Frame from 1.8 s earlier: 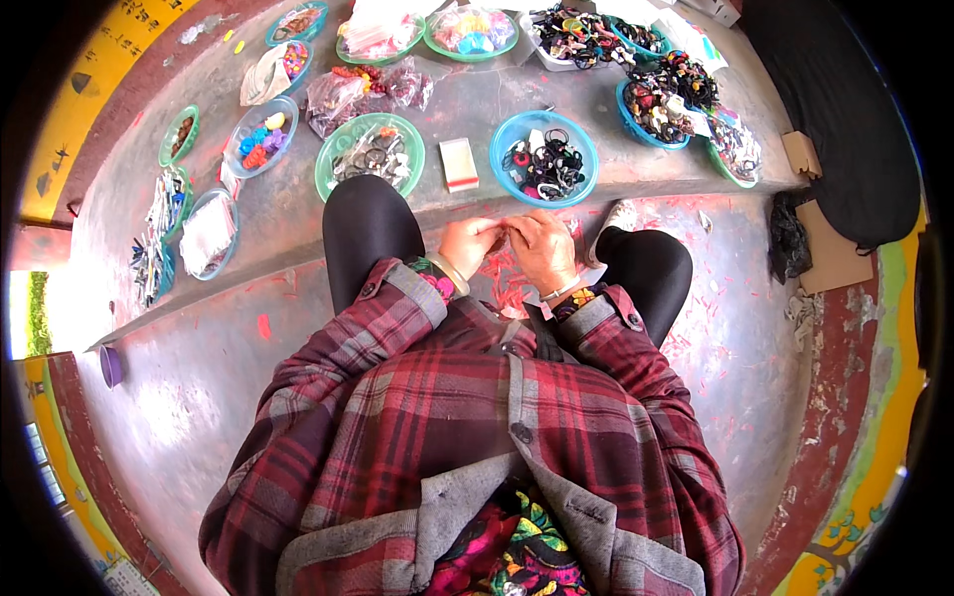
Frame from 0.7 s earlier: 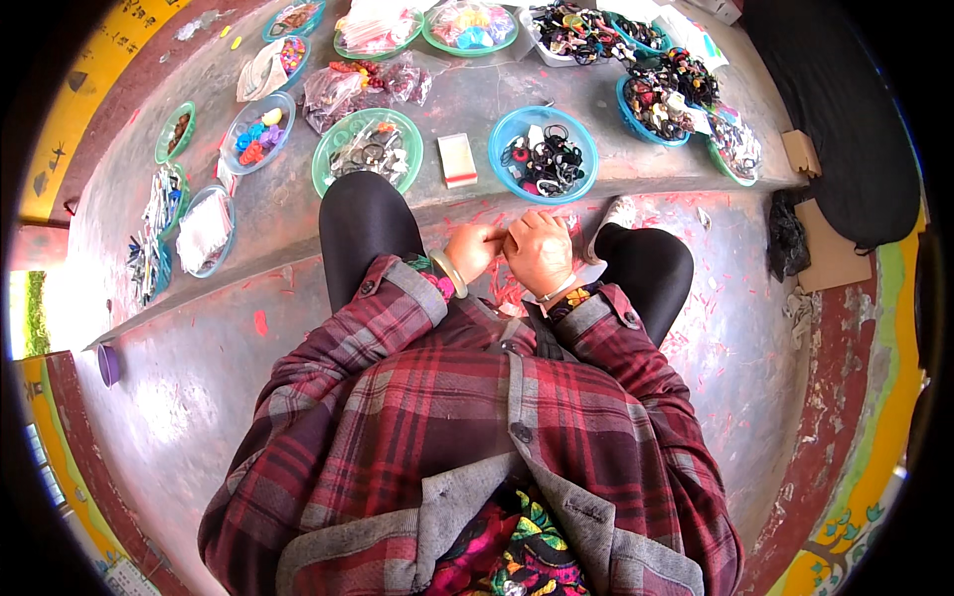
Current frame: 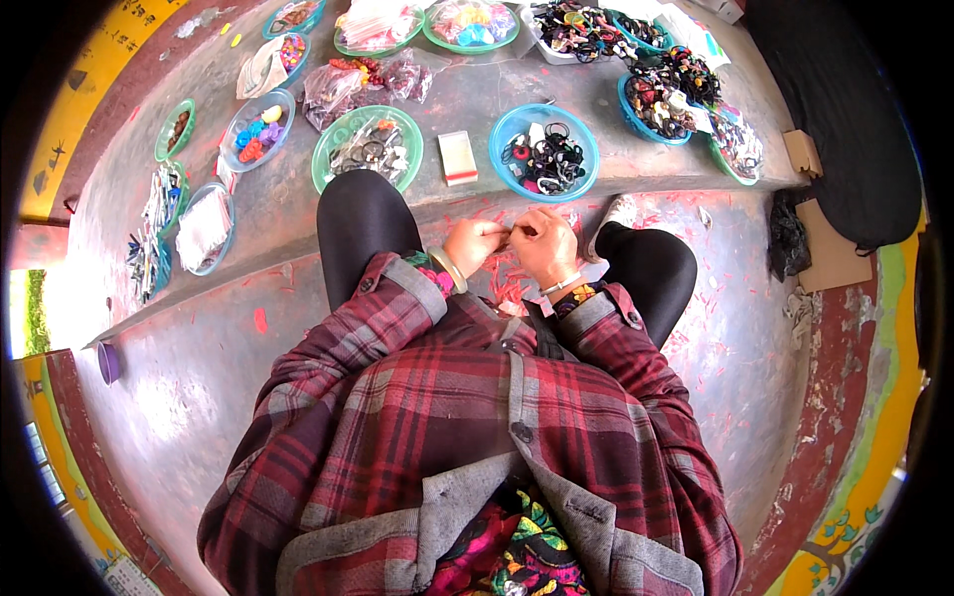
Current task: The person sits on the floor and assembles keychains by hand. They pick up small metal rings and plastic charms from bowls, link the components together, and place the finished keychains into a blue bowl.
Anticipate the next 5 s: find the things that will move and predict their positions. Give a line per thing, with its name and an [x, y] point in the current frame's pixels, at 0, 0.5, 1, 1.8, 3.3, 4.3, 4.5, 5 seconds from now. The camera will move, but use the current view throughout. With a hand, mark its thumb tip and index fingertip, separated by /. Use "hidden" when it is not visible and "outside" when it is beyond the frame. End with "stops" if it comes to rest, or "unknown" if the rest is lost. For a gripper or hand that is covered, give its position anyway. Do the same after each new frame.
clear plastic bag with a hair tie inside: [504, 238] [485, 227] [471, 218] [472, 221] [476, 224] [474, 233] [483, 239] [486, 240]
thin red peel-off strip: hidden hidden hidden hidden [543, 212] [662, 241] [782, 287] hidden
left hand: [504, 237]/[510, 233] [478, 212]/[486, 212] [467, 204]/[474, 204] [466, 204]/[475, 205] [468, 205]/[475, 205] [463, 206]/[471, 206] [469, 206]/[476, 206] [478, 210]/[484, 211]
right hand: [521, 229]/[521, 227] [556, 207]/[552, 205] [542, 228]/[539, 226] [534, 240]/[520, 232] [552, 199]/[534, 204] [692, 199]/[675, 208] [820, 302]/[801, 302] [737, 353]/[732, 353]

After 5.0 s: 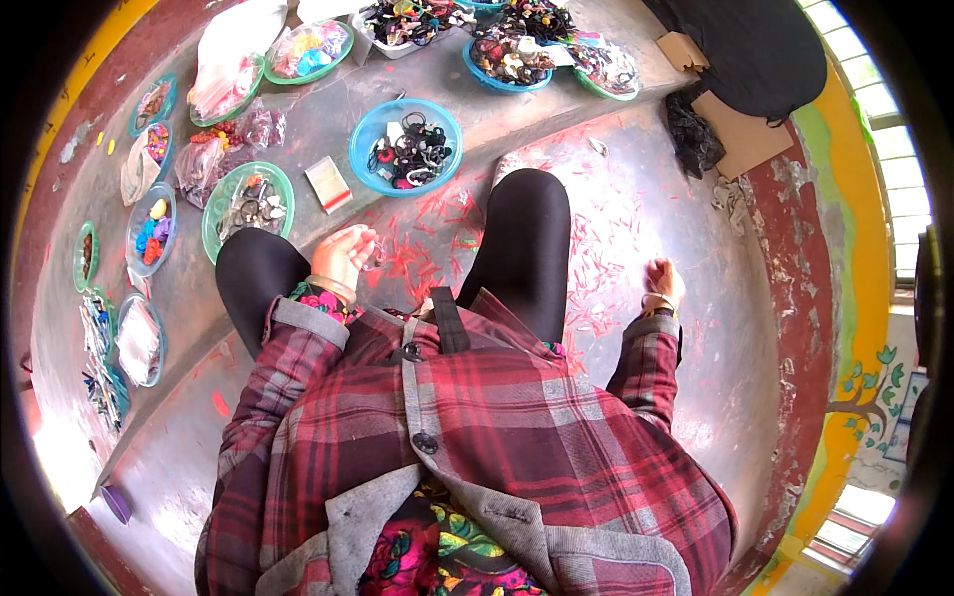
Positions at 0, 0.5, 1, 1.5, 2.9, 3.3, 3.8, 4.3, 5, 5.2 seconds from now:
clear plastic bag with a hair tie inside: [373, 253] [376, 259] [391, 247] [399, 246] [409, 258] [406, 257] [403, 246] [407, 248] [411, 249] [391, 233]
left hand: [354, 230]/[361, 227] [355, 232]/[363, 230] [367, 223]/[379, 218] [361, 224]/[375, 218] [377, 231]/[393, 228] [369, 225]/[392, 229] [379, 227]/[390, 226] [385, 230]/[397, 228] [393, 232]/[401, 232] [369, 216]/[377, 215]
right hand: [672, 261]/[666, 264] [684, 264]/[684, 251] [613, 189]/[606, 177] [403, 226]/[399, 221] [421, 227]/[413, 225] [421, 229]/[413, 230] [416, 219]/[408, 208] [418, 224]/[414, 222] [422, 225]/[420, 223] [431, 209]/[422, 205]

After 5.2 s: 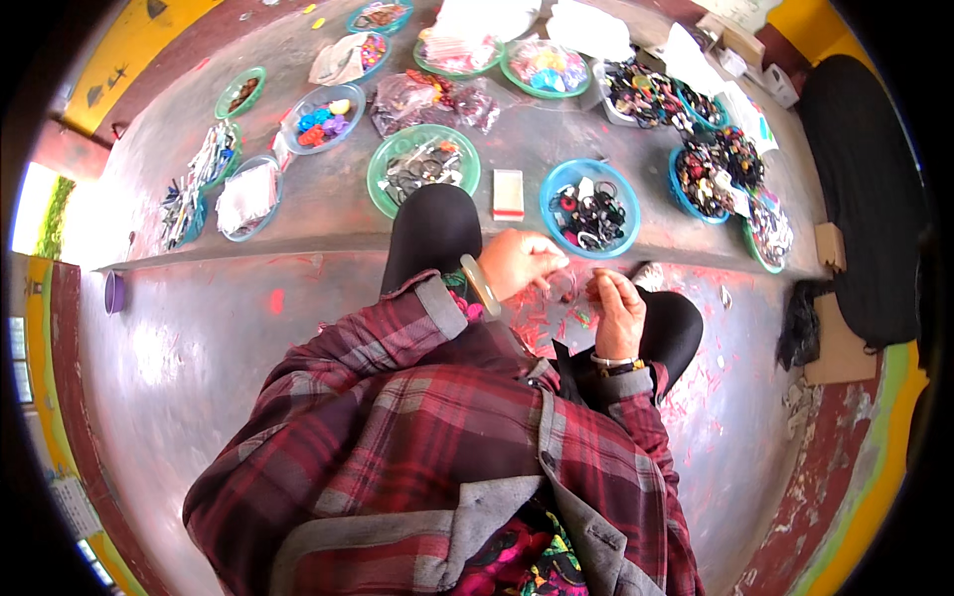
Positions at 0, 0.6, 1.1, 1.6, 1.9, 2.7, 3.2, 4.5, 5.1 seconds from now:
clear plastic bag with a hair tie inside: [566, 280] [404, 155] hidden hidden hidden hidden hidden hidden hidden
stack of small plastic bags with red strips: [508, 195] [508, 195] [508, 195] [508, 195] [509, 190] [567, 237] [563, 290] stops
left hand: [560, 255]/[563, 258] [386, 142]/[389, 140] [418, 124]/[417, 122] [515, 204]/[497, 204] [511, 205]/[491, 200] [561, 249]/[564, 239] [555, 287]/[561, 286] [557, 291]/[558, 288] [555, 272]/[562, 277]
right hand: [604, 281]/[598, 273] [599, 278]/[589, 279] [581, 284]/[572, 286] [565, 300]/[557, 305] [566, 303]/[556, 310] [601, 272]/[593, 270] [590, 273]/[585, 282] [574, 287]/[572, 282] [577, 288]/[580, 284]

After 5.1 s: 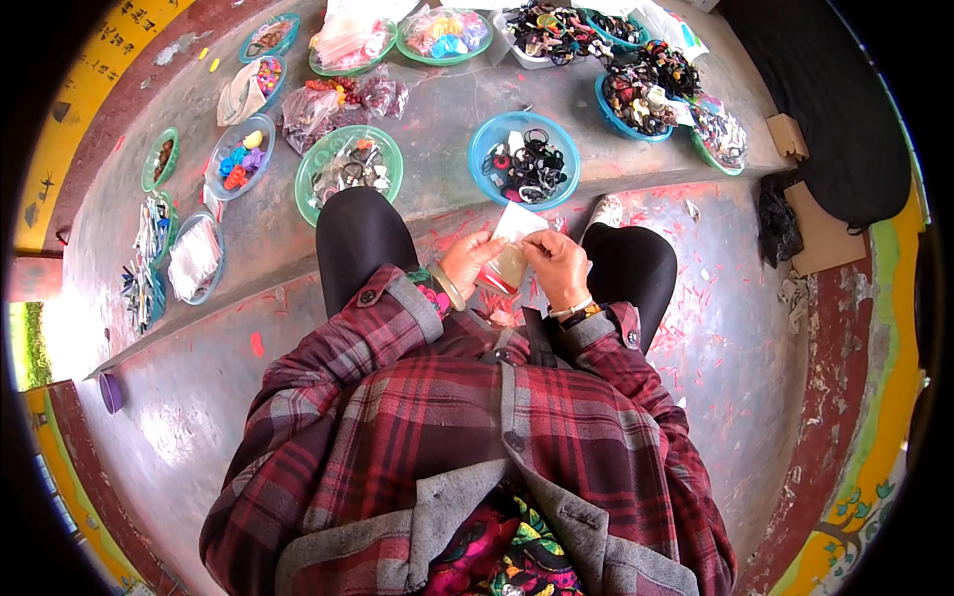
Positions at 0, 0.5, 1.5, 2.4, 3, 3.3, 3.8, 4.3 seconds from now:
stack of small plastic bags with red strips: [510, 249] [505, 252] [466, 231] [430, 180] stops
single clear plastic bag: [504, 270] [496, 272] [576, 228] [523, 220] [509, 258] [512, 254] [520, 246] [519, 241]
left hand: [500, 239]/[510, 240] [493, 239]/[502, 242] [452, 218]/[461, 224] [520, 227]/[529, 222] [503, 247]/[504, 251] [505, 250]/[506, 253] [504, 251]/[507, 255] [499, 245]/[503, 252]
right hand: [527, 248]/[528, 243] [522, 253]/[519, 248] [587, 223]/[584, 222] [555, 231]/[553, 231] [513, 264]/[510, 265] [519, 261]/[515, 261] [518, 262]/[519, 266] [516, 258]/[515, 258]

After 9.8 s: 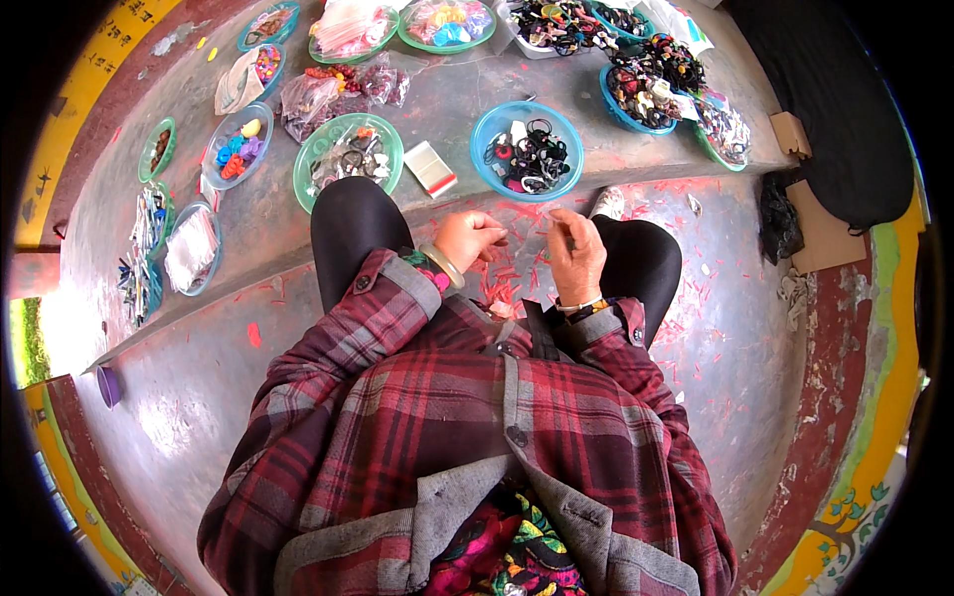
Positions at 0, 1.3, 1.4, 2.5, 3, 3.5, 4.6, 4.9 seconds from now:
single clear plastic bag: [520, 235] [515, 246] [517, 246] [495, 220] [492, 224] [492, 222] stops
dark hair tie with charm: hidden hidden hidden hidden hidden [557, 154] [507, 216] [505, 216]
left hand: [501, 230]/[503, 233] [507, 242]/[516, 241] [509, 244]/[517, 241] [481, 217]/[487, 218] [484, 221]/[491, 225] stops
right hand: [554, 225]/[557, 215] [523, 254]/[524, 247] [523, 254]/[522, 249] [572, 171]/[567, 168] [561, 176]/[562, 173] [567, 141]/[567, 145] [511, 203]/[502, 199] [514, 199]/[510, 191]

